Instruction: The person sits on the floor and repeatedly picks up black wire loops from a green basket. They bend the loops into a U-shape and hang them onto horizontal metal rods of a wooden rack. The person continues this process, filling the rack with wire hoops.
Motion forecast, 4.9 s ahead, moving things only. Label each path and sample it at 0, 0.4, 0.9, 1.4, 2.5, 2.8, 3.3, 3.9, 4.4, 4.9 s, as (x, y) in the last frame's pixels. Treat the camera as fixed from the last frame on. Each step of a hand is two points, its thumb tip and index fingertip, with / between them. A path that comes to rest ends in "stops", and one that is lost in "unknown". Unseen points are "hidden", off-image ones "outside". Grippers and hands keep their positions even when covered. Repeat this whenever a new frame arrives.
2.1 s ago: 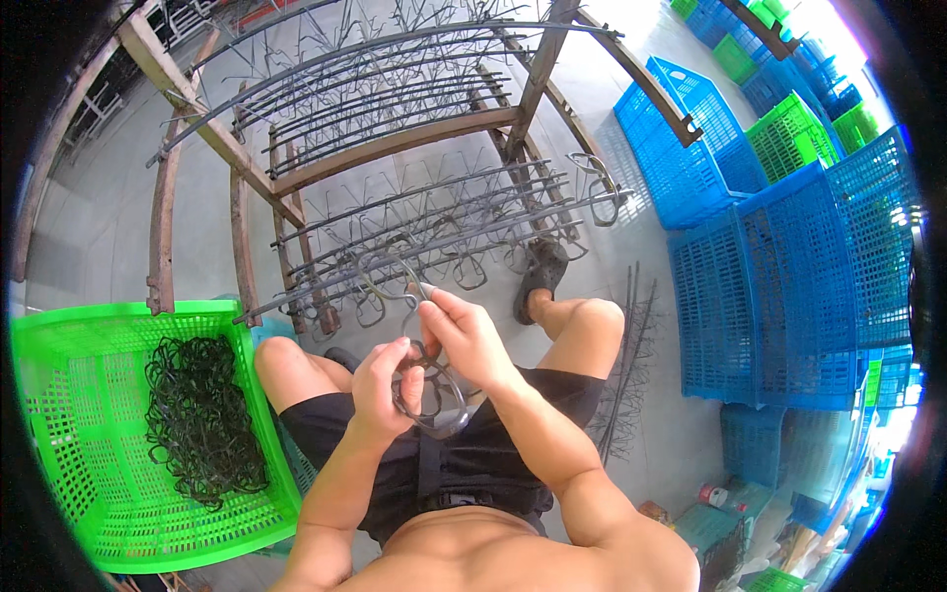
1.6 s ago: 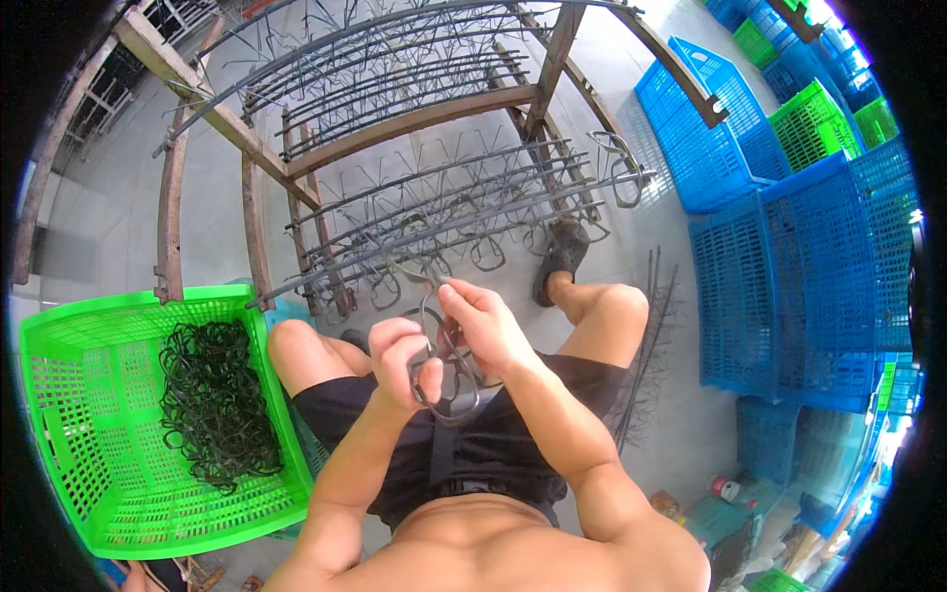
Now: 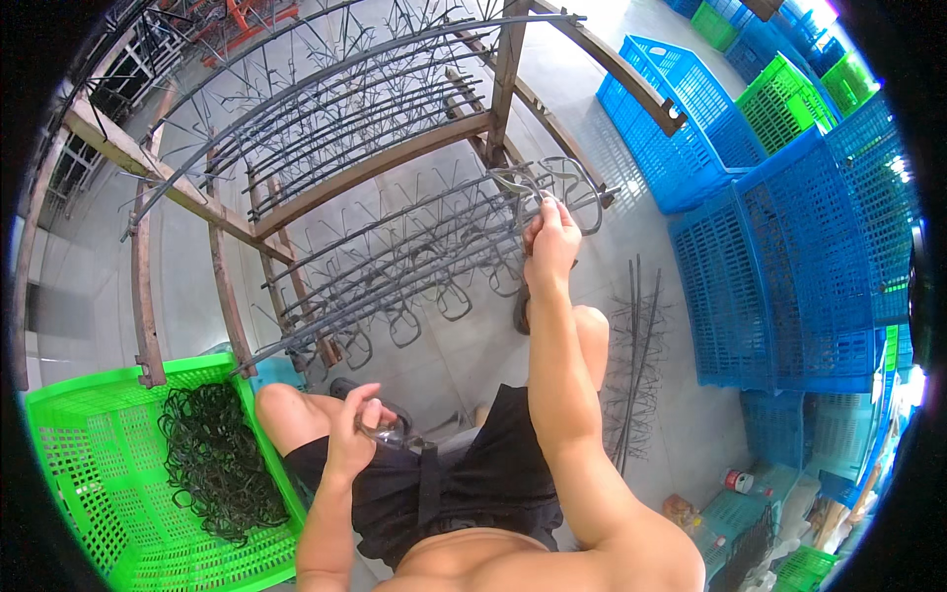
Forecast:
black eyeglass frame: (388, 429) (399, 459) (383, 433) (378, 439) (420, 351) (431, 306) (479, 226) (477, 226) (457, 233) (468, 229)
black eyeglass frame: (388, 432) (395, 462) (384, 448) (379, 455) (412, 436) (418, 402) (420, 389) (402, 387) stops
left hand: (378, 403)/(383, 391) (392, 437)/(399, 430) (372, 427)/(381, 411) (322, 418)/(366, 412) (427, 419)/(399, 406) (429, 400)/(399, 377) (420, 411)/(406, 367) (396, 402)/(397, 393) (390, 407)/(396, 389) (382, 395)/(380, 384)
right hand: (552, 199)/(539, 194) (522, 206)/(515, 196) (525, 204)/(522, 196) (534, 199)/(529, 192) (432, 375)/(427, 353) (439, 347)/(436, 323) (498, 230)/(490, 226) (494, 221)/(483, 221) (462, 237)/(461, 223) (455, 259)/(468, 233)

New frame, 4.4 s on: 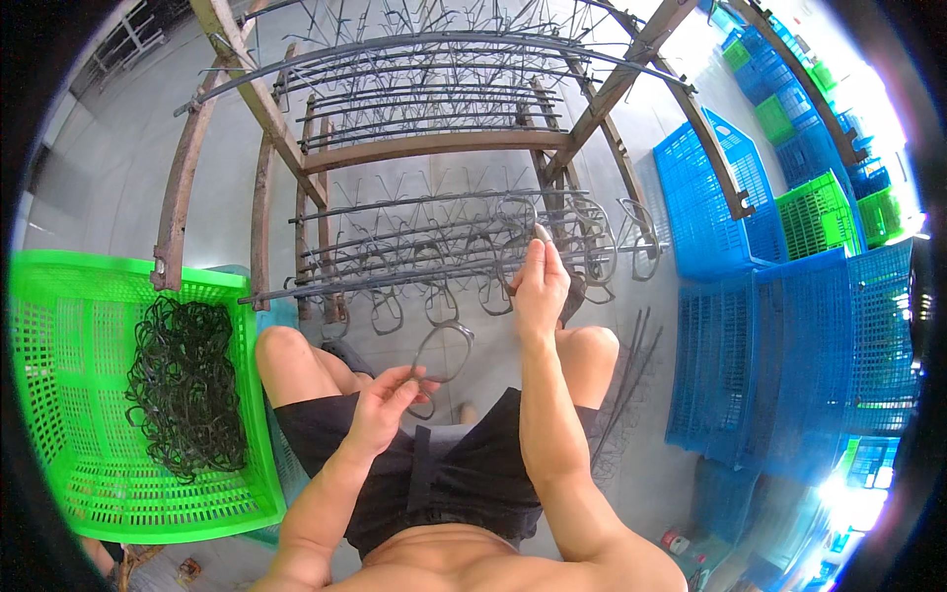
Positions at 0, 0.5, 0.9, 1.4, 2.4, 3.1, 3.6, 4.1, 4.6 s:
black eyeglass frame: (522, 237) (542, 238) stops
black eyeglass frame: (436, 367) (436, 363) (478, 268) (480, 246) (472, 233) hidden hidden (469, 249) (469, 249)
black eyeglass frame: hidden hidden hidden hidden (210, 342) (192, 390) (252, 373) (409, 250) (404, 244)
black eyeglass frame: hidden hidden hidden hidden hidden (185, 408) (219, 393) (264, 363) (291, 374)
black eyeglass frame: hidden hidden hidden hidden hidden (181, 412) (219, 398) (248, 370) (261, 377)
left hand: (413, 385)/(422, 368) (410, 371)/(411, 359) (247, 328)/(242, 318) (232, 352)/(219, 352) (211, 347)/(213, 356) (166, 414)/(182, 410) (251, 417)/(265, 394) (252, 396)/(251, 382) (264, 401)/(264, 384)
right hand: (535, 243)/(534, 229) (531, 262)/(548, 242) (494, 282)/(489, 269) (499, 249)/(493, 235) (486, 244)/(484, 233) (398, 307)/(419, 282) (291, 381)/(291, 366) (433, 260)/(432, 250) (432, 252)/(421, 245)

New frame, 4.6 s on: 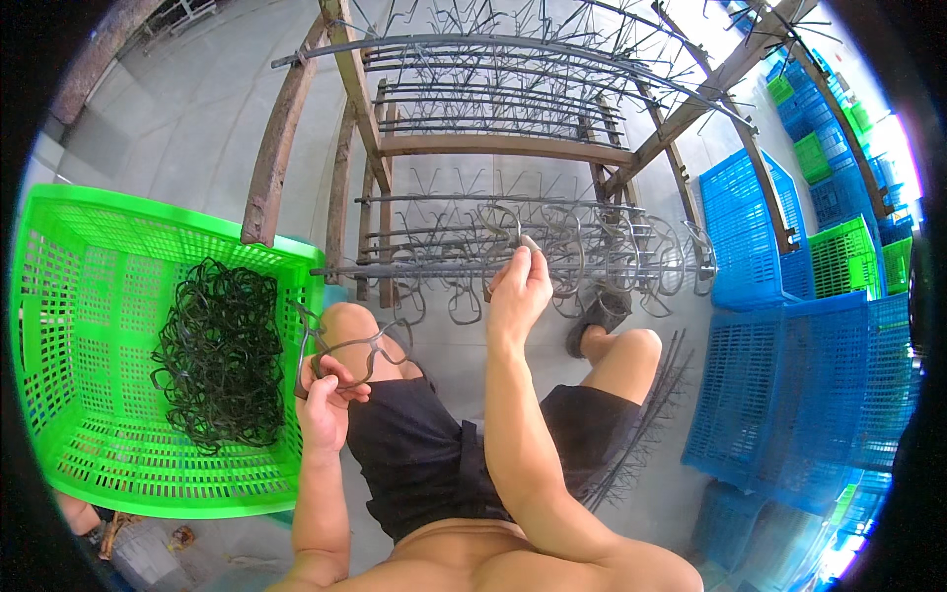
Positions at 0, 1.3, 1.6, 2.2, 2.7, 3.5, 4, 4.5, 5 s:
black eyeglass frame: (363, 352) (345, 352) (347, 362) (353, 354) (431, 249) (434, 246) (432, 243) (418, 243) (421, 241)
black eyeglass frame: (329, 352) (319, 365) (337, 370) (302, 353) (322, 305) (341, 296) (344, 296) (337, 291) (343, 288)
left hand: (329, 377)/(331, 360) (321, 369)/(338, 360) (364, 379)/(379, 364) (346, 358)/(353, 349) (378, 282)/(374, 279) (394, 268)/(386, 270) (393, 270)/(385, 273) (390, 261)/(385, 264) (397, 259)/(390, 261)
right hand: (525, 249)/(513, 240) (507, 247)/(507, 232) (461, 324)/(495, 285) (432, 335)/(456, 294) (450, 269)/(453, 253) (454, 263)/(456, 247) (447, 259)/(449, 242) (420, 255)/(425, 236) (425, 256)/(431, 237)

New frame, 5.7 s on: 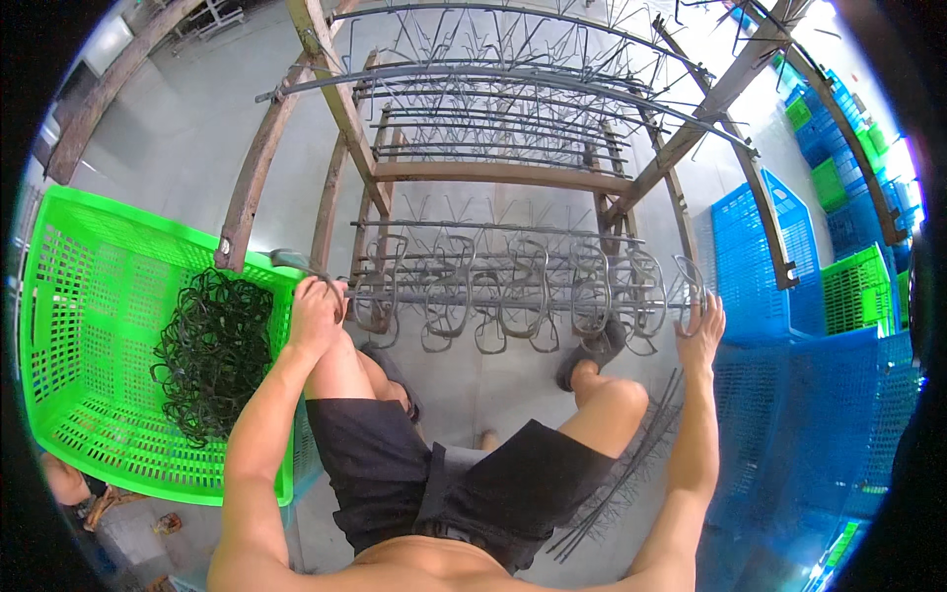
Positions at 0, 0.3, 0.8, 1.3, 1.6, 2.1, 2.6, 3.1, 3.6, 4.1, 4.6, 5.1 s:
metal rod with wire hooks: (511, 303) (512, 281) (504, 203) (528, 192) (512, 175) stops
metal rod with wire hooks: (518, 74) (518, 74) (518, 74) (518, 74) (560, 85) (581, 294) (513, 292) (507, 278) (511, 293) stops
black eyeglass frame: (303, 269) (316, 239) (323, 164) (321, 267) (330, 179) (283, 300) (341, 341) (353, 333) (372, 477) (708, 304) (668, 283) (667, 280)
left hand: (340, 302)/(337, 299) (340, 276)/(341, 269) (340, 193)/(342, 179) (323, 242)/(355, 244) (318, 117)/(351, 119) (305, 259)/(350, 269) (378, 284)/(388, 278) (387, 278)/(404, 285) (316, 505)/(344, 535) (202, 385)/(194, 397) (211, 362)/(201, 372) (210, 341)/(217, 351)
right hand: (686, 322)/(699, 299) (699, 293)/(696, 293) (670, 220)/(668, 213) (679, 203)/(681, 184) (741, 127)/(728, 122) (772, 317)/(756, 311) (685, 305)/(676, 306) (570, 362)/(581, 344) (409, 468)/(401, 454) (722, 341)/(722, 328) (693, 299)/(689, 295) (691, 294)/(686, 289)

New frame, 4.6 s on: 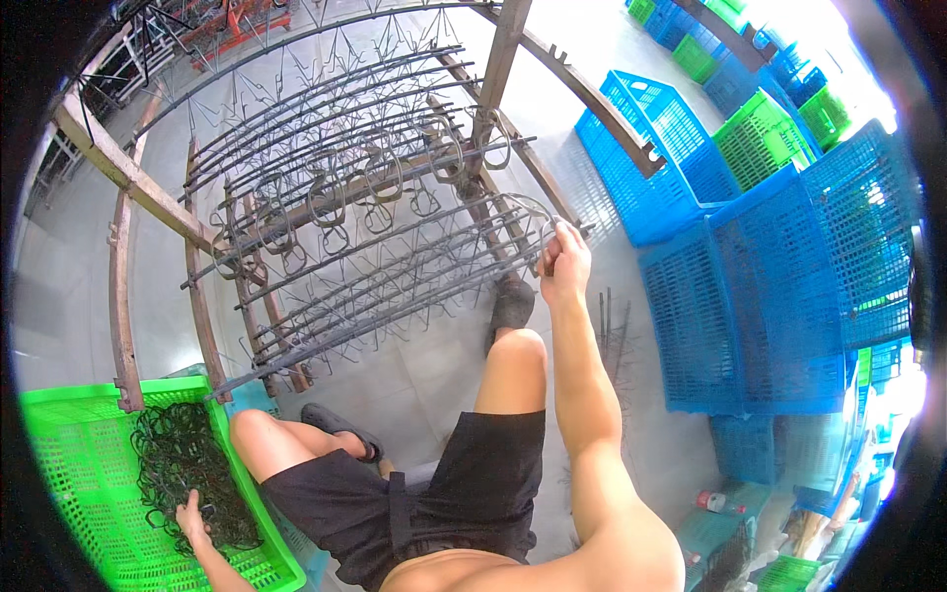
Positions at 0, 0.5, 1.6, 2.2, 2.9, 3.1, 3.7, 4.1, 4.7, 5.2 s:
black eyeglass frame: hidden hidden (157, 466) (204, 462) (226, 461) (232, 469) (218, 484) (518, 245) (480, 238) (479, 242)
black eyeglass frames: hidden (181, 468) (157, 467) (199, 478) (214, 495) (207, 494) (219, 491) (138, 466) (184, 441) (194, 436)
left hand: (188, 490)/(186, 502) (174, 473)/(184, 478) (160, 478)/(162, 478) (194, 475)/(199, 466) (229, 509)/(225, 498) (224, 504)/(222, 493) (203, 516)/(209, 508) (128, 502)/(130, 487) (170, 463)/(174, 450) (181, 460)/(184, 449)
right hand: (563, 225)/(558, 223) (557, 222)/(549, 220) (549, 221)/(541, 215) (233, 458)/(217, 438) (210, 449)/(214, 453) (211, 464)/(207, 467) (252, 399)/(235, 387) (524, 257)/(526, 247) (502, 249)/(495, 242) (501, 248)/(496, 239)

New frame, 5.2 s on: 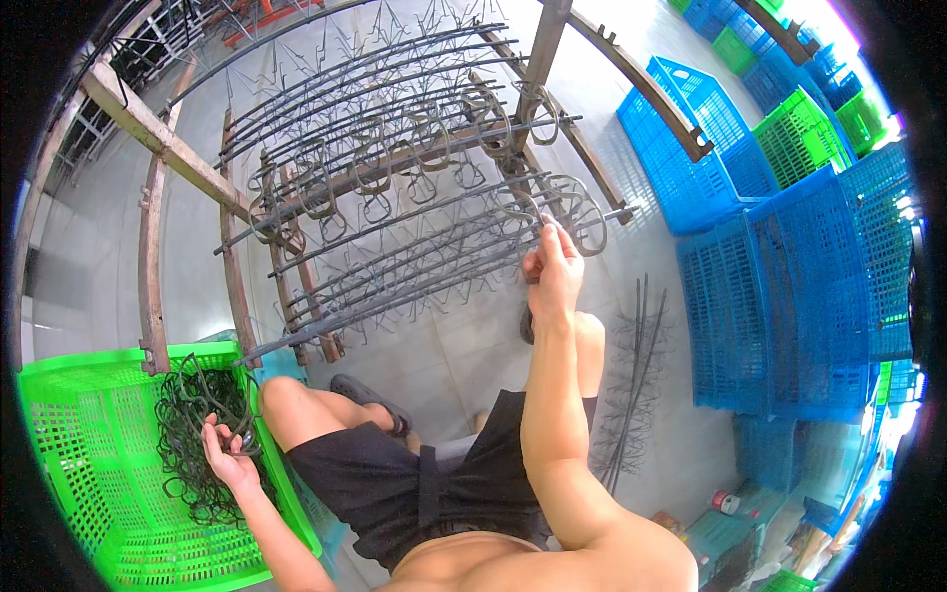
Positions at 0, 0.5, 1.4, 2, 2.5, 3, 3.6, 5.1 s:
black eyeglass frame: hidden hidden (399, 320) (477, 233) (457, 241) (478, 239) (464, 256) (464, 256)
black eyeglass frame: hidden hidden (274, 431) (266, 423) (267, 404) (278, 403) (404, 298) (395, 267)
black eyeglass frames: (219, 403) (220, 412) (256, 442) (249, 439) (253, 430) (259, 430) (253, 435) (263, 421)
left hand: (203, 426)/(208, 416) (207, 433)/(213, 421) (250, 443)/(255, 438) (262, 452)/(252, 452) (247, 437)/(255, 431) (254, 439)/(261, 431) (259, 443)/(232, 417) (270, 429)/(266, 419)
right hand: (548, 226)/(543, 217) (536, 232)/(534, 218) (411, 315)/(404, 295) (499, 242)/(493, 229) (470, 250)/(472, 234) (475, 264)/(499, 240) (412, 290)/(409, 279) (404, 272)/(406, 253)

